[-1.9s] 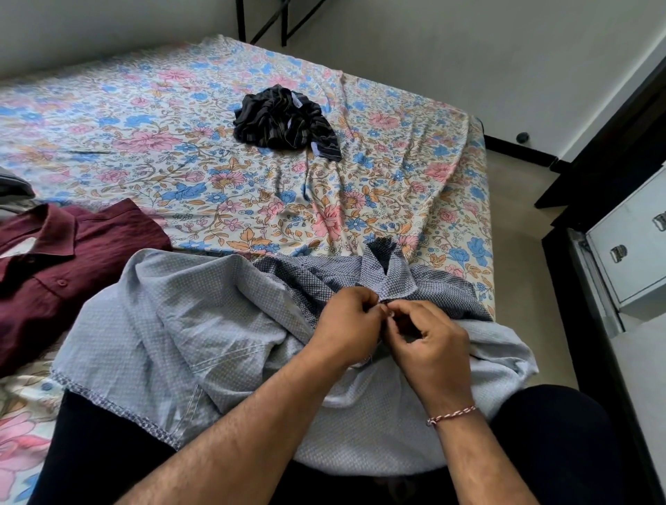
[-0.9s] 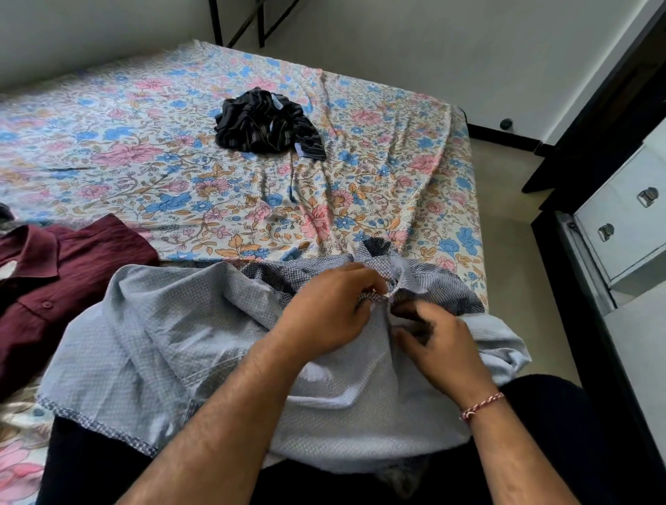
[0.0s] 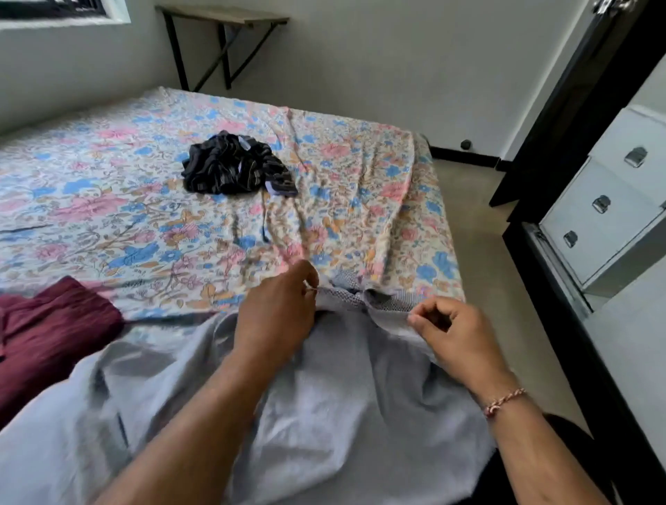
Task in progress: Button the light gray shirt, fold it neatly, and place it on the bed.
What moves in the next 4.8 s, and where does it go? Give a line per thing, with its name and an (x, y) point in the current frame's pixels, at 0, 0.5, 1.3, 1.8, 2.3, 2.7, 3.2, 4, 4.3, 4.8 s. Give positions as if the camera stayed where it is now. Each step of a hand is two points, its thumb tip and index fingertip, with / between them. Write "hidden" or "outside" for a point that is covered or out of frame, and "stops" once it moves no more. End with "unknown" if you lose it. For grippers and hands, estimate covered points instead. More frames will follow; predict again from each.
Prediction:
light gray checked shirt: (286, 401) (282, 435) (263, 434) (253, 435) (276, 382) (267, 424) (266, 426) (262, 423) (261, 426) (265, 429)
left hand: (307, 284)/(313, 279) (335, 354)/(339, 353) (398, 415)/(392, 427) (339, 368)/(342, 373) (372, 271)/(369, 281) (387, 364)/(387, 367) (392, 366)/(394, 369) (381, 363)/(385, 367) (382, 360)/(386, 368) (379, 367)/(388, 379)
right hand: (410, 317)/(414, 321) (419, 389)/(428, 399) (427, 375)/(424, 370) (423, 376)/(430, 389) (418, 277)/(425, 293) (404, 363)/(403, 366) (403, 374)/(401, 369) (393, 374)/(398, 361) (401, 374)/(397, 363) (388, 378)/(388, 361)

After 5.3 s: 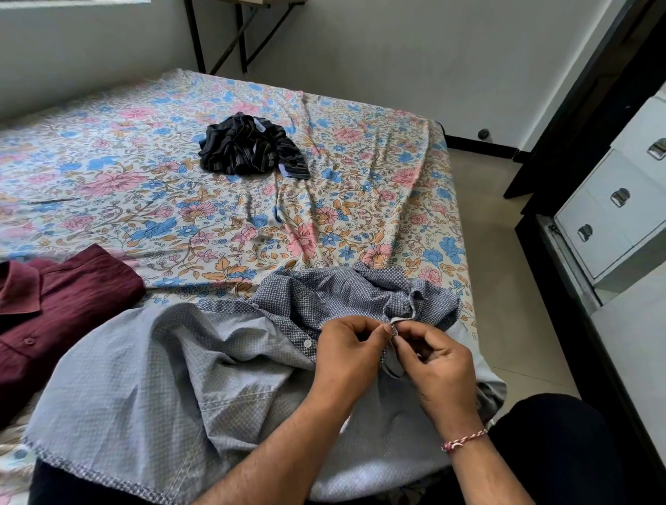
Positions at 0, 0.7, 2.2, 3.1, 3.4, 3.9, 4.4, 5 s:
light gray checked shirt: (273, 380) (274, 380) (364, 260) (294, 361) (287, 366) (287, 367) (286, 364) (281, 365)
left hand: (390, 326)/(395, 336) (388, 328)/(386, 340) (353, 124)/(364, 110) (369, 344)/(365, 341) (372, 337)/(374, 334) (374, 328)/(369, 334) (379, 326)/(376, 329) (368, 324)/(367, 327)
right hand: (394, 341)/(396, 327) (388, 344)/(389, 324) (464, 156)/(475, 170) (381, 345)/(389, 337) (382, 338)/(389, 330) (396, 326)/(400, 322) (379, 326)/(388, 320) (383, 334)/(381, 324)

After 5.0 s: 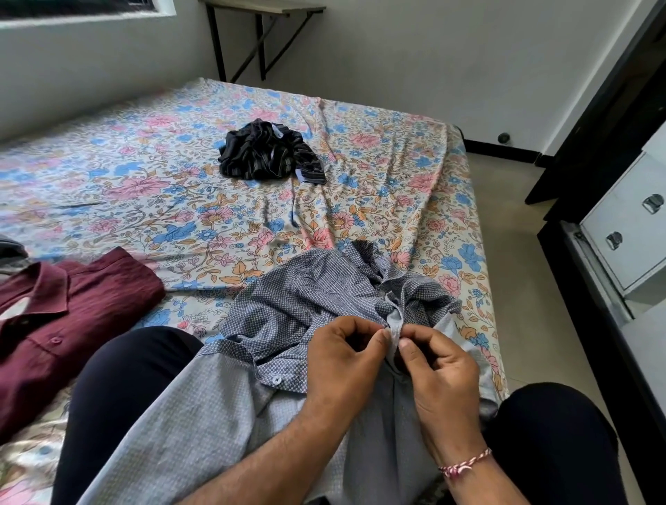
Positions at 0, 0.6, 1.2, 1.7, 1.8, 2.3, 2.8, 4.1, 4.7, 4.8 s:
light gray checked shirt: (297, 373) (297, 374) (296, 373) (293, 375) (291, 375) (296, 370) (339, 376) (363, 274) (367, 301) (365, 328)
left hand: (385, 333)/(384, 336) (381, 335)/(388, 339) (386, 327)/(390, 338) (378, 332)/(385, 340) (375, 327)/(383, 340) (397, 341)/(397, 336) (352, 285)/(358, 284) (360, 187)/(351, 185) (329, 210)/(334, 206) (351, 301)/(359, 293)
right hand: (400, 344)/(399, 334) (384, 343)/(386, 329) (392, 343)/(396, 327) (378, 347)/(383, 328) (380, 346)/(381, 324) (407, 319)/(402, 324) (390, 321)/(396, 323) (456, 209)/(457, 217) (453, 257)/(473, 258) (441, 317)/(455, 324)

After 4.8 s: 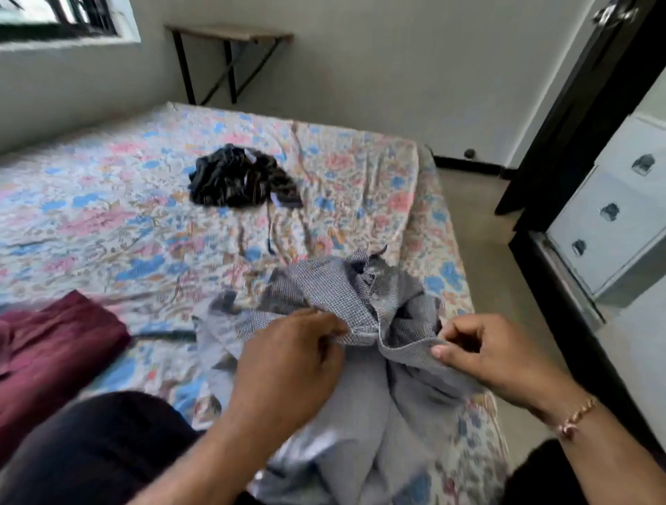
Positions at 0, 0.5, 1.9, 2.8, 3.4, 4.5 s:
light gray checked shirt: (354, 375) (349, 373) (326, 374) stops
left hand: (337, 349)/(345, 337) (348, 386)/(355, 383) (379, 407)/(381, 395) (375, 403)/(375, 401) (369, 398)/(374, 405) (371, 392)/(375, 413)
right hand: (432, 354)/(446, 361) (453, 377)/(464, 396) (389, 417)/(386, 407) (382, 412)/(383, 402) (372, 417)/(377, 402) (382, 414)/(380, 401)

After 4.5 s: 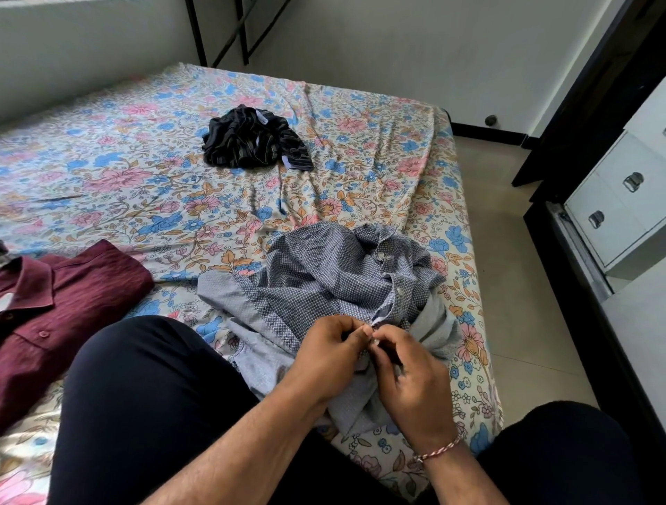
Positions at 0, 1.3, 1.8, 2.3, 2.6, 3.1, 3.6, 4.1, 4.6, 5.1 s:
light gray checked shirt: (333, 307) (334, 280) (346, 207) (366, 328) (367, 354) (362, 349) (340, 319) (342, 314) (341, 313) (339, 307)
left hand: (370, 327)/(373, 345) (299, 77)/(312, 89) outside/(279, 0) (316, 225)/(307, 225) (325, 279)/(333, 266) (349, 304)/(352, 286) (394, 342)/(391, 322) (391, 335)/(387, 324) (386, 331)/(385, 318) (382, 328)/(379, 318)
right hand: (378, 343)/(377, 332) (432, 235)/(463, 218) (493, 133)/(520, 143) (437, 286)/(454, 295) (439, 322)/(443, 329) (438, 320)/(436, 326) (410, 336)/(414, 329) (396, 333)/(405, 331) (389, 334)/(397, 324) (393, 336)/(391, 324)

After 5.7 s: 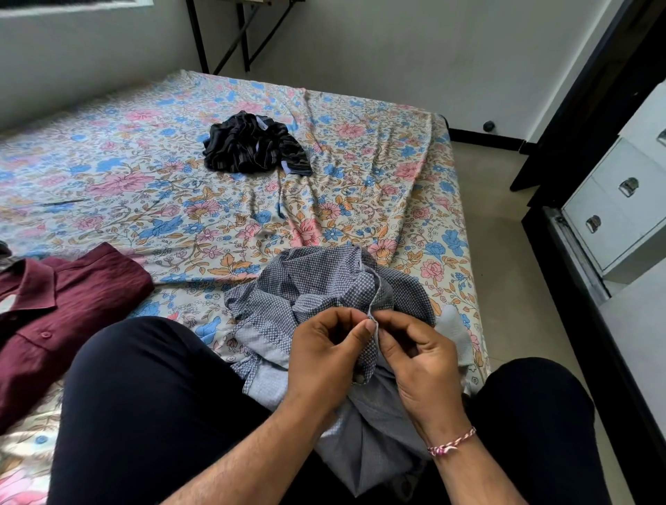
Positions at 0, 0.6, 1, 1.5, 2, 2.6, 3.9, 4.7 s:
light gray checked shirt: (335, 307) (335, 311) (334, 311) (336, 312) (332, 311) (363, 349) (354, 339) (346, 303)
left hand: (373, 324)/(370, 324) (364, 323)/(369, 327) (363, 325)/(363, 333) (372, 323)/(374, 333) (364, 319)/(365, 335) (330, 249)/(325, 247) (375, 245)/(377, 246) (325, 202)/(305, 195)
right hand: (376, 333)/(378, 316) (373, 334)/(366, 315) (368, 339)/(368, 324) (373, 335)/(379, 326) (370, 346)/(376, 330) (453, 298)/(462, 301) (424, 272)/(432, 267) (407, 205)/(412, 209)

